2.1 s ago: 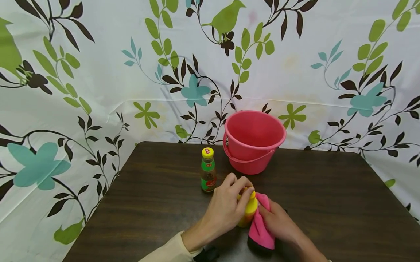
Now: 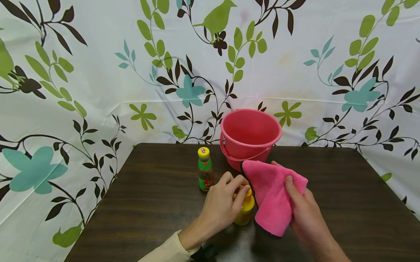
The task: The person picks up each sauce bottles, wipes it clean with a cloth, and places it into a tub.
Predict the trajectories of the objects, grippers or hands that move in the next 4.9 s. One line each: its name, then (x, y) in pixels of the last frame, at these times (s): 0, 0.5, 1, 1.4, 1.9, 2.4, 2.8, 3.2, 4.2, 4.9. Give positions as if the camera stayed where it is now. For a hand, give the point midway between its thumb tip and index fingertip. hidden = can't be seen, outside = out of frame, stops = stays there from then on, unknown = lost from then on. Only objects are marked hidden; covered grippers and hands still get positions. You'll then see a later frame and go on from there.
pink cloth: (274, 195) (278, 202) (282, 208) (314, 205) (366, 198) (341, 212) (338, 213) (324, 216) (324, 209) (327, 218)
right hand: (270, 170) (271, 171) (276, 179) (310, 178) (364, 176) (333, 196) (328, 184) (313, 190) (300, 199) (285, 165)

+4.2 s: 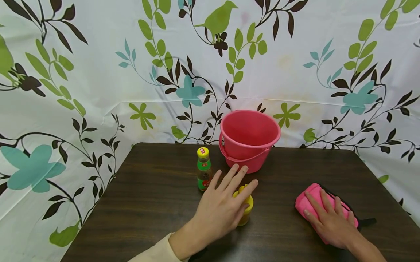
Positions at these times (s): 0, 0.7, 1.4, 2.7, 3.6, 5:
yellow squeeze bottle: (245, 207) (245, 207) (245, 207) (244, 208) (240, 207) (237, 161)
pink cloth: (323, 210) (335, 209) stops
left hand: (245, 196) (242, 193) (242, 193) (243, 190) (240, 193) (235, 139)
right hand: (298, 200) (284, 166) (254, 142) (255, 147) unknown

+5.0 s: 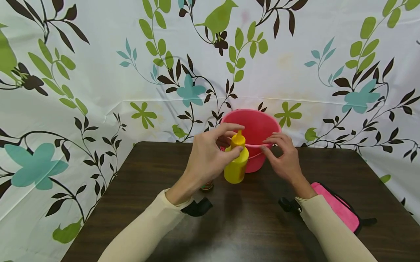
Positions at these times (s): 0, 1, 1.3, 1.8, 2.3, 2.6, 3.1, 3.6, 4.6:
yellow squeeze bottle: (236, 160) (241, 129) (242, 122) (244, 118) (243, 119) (242, 126) (240, 131) (241, 134) (246, 143)
left hand: (235, 138) (241, 96) (241, 91) (242, 89) (241, 94) (239, 103) (236, 114) (236, 119) (234, 110)

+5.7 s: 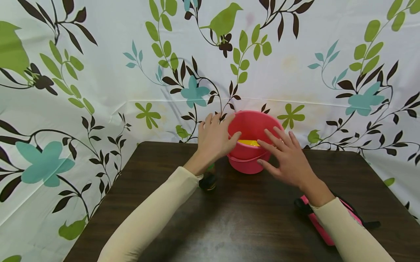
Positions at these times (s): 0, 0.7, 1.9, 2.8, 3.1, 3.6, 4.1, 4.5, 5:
pink cloth: (330, 218) (330, 218) (330, 218) (330, 218) (330, 218) (330, 218) (330, 218) (330, 218) (316, 211)
green-labeled glass sauce bottle with yellow cap: (209, 174) (209, 174) (214, 180) (240, 185) (242, 189) (237, 190) (236, 189) (234, 188) (233, 188)
left hand: (230, 124) (206, 146) (214, 164) (245, 173) (246, 178) stops
right hand: (252, 153) (244, 167) (233, 203) (269, 192) (277, 192) (286, 197) (289, 201) (288, 202) (292, 198)

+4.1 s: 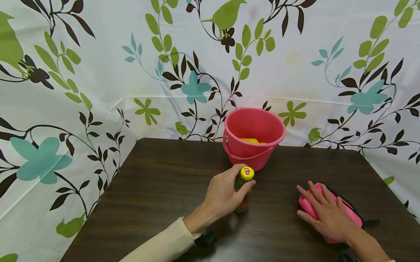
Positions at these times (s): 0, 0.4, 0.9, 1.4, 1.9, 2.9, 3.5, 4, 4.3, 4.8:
pink cloth: (331, 213) (331, 213) (328, 214) (325, 202) (313, 190) (257, 197) (251, 197) (249, 193) (249, 192) (248, 196)
right hand: (290, 199) (289, 201) (293, 196) (311, 177) (316, 167) (249, 169) (242, 169) (242, 168) (243, 171) (241, 176)

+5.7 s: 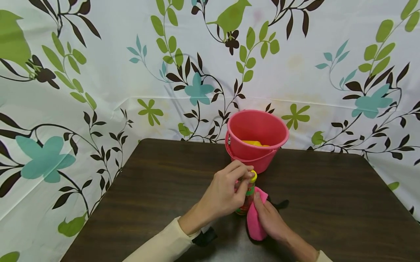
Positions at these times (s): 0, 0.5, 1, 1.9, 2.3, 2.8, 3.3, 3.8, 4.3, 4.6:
pink cloth: (257, 215) (258, 216) (258, 210) (266, 184) (264, 189) (263, 188) (260, 191) (257, 193) (257, 205) (258, 210)
right hand: (245, 199) (246, 201) (250, 192) (265, 160) (257, 163) (255, 165) (254, 168) (251, 170) (247, 185) (247, 194)

